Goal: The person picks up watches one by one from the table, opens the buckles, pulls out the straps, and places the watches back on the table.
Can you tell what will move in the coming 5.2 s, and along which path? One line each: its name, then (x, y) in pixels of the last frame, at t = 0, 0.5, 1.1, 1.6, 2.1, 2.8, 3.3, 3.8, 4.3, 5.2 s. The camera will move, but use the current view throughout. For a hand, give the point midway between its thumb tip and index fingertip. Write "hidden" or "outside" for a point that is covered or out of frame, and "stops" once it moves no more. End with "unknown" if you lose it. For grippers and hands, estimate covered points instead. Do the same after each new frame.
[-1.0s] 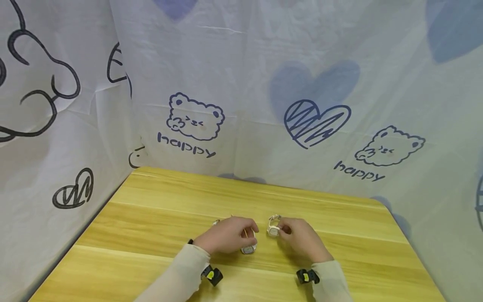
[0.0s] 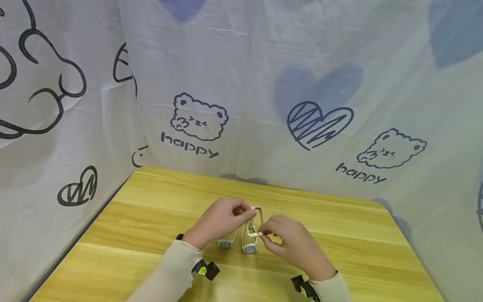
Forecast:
left hand: (252, 211) (256, 222) (260, 219) (259, 221) (257, 221) (256, 220) (255, 220) (255, 221) (254, 221) (252, 213)
right hand: (258, 231) (254, 215) (262, 219) (259, 222) (259, 221) (259, 219) (258, 220) (258, 221) (259, 219) (269, 214)

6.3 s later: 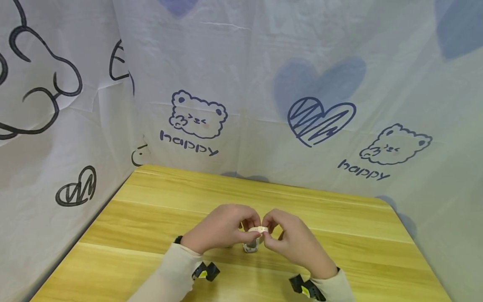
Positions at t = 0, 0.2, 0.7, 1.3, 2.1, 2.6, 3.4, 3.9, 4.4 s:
right hand: (261, 227) (261, 226) (258, 223) (260, 225) (258, 221) stops

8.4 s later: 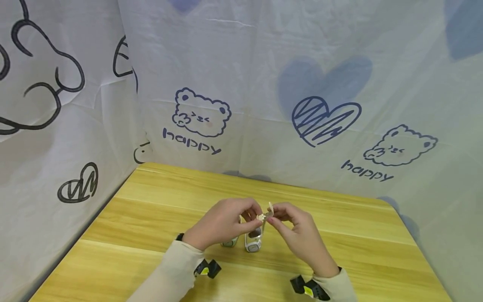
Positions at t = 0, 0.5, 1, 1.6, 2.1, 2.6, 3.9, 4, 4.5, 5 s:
cream-strapped wristwatch: (261, 222) (259, 223) (258, 226) (256, 232) (256, 232) (257, 227) (260, 223) (259, 223) (260, 224) (258, 217)
left hand: (259, 217) (258, 217) (256, 219) (254, 226) (253, 226) (251, 220) (262, 219) (261, 219) (262, 223) (261, 217)
right hand: (264, 212) (263, 213) (259, 219) (255, 226) (255, 226) (259, 220) (262, 216) (262, 216) (261, 218) (261, 210)

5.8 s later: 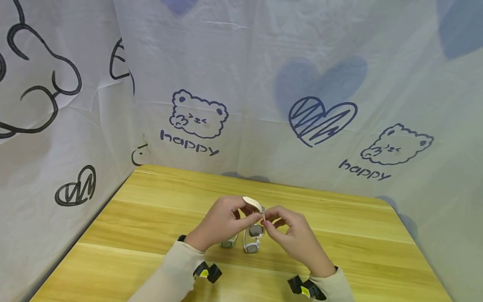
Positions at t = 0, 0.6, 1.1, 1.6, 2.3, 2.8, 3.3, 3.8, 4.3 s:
cream-strapped wristwatch: (257, 218) (256, 220) (256, 224) (256, 222) (257, 227) (258, 226) (257, 223) (258, 225) (268, 233)
left hand: (259, 212) (258, 211) (260, 214) (256, 209) (258, 214) (255, 210) (252, 211) (254, 212) (266, 222)
right hand: (259, 216) (260, 217) (257, 216) (258, 215) (258, 216) (260, 215) (261, 214) (260, 216) (269, 219)

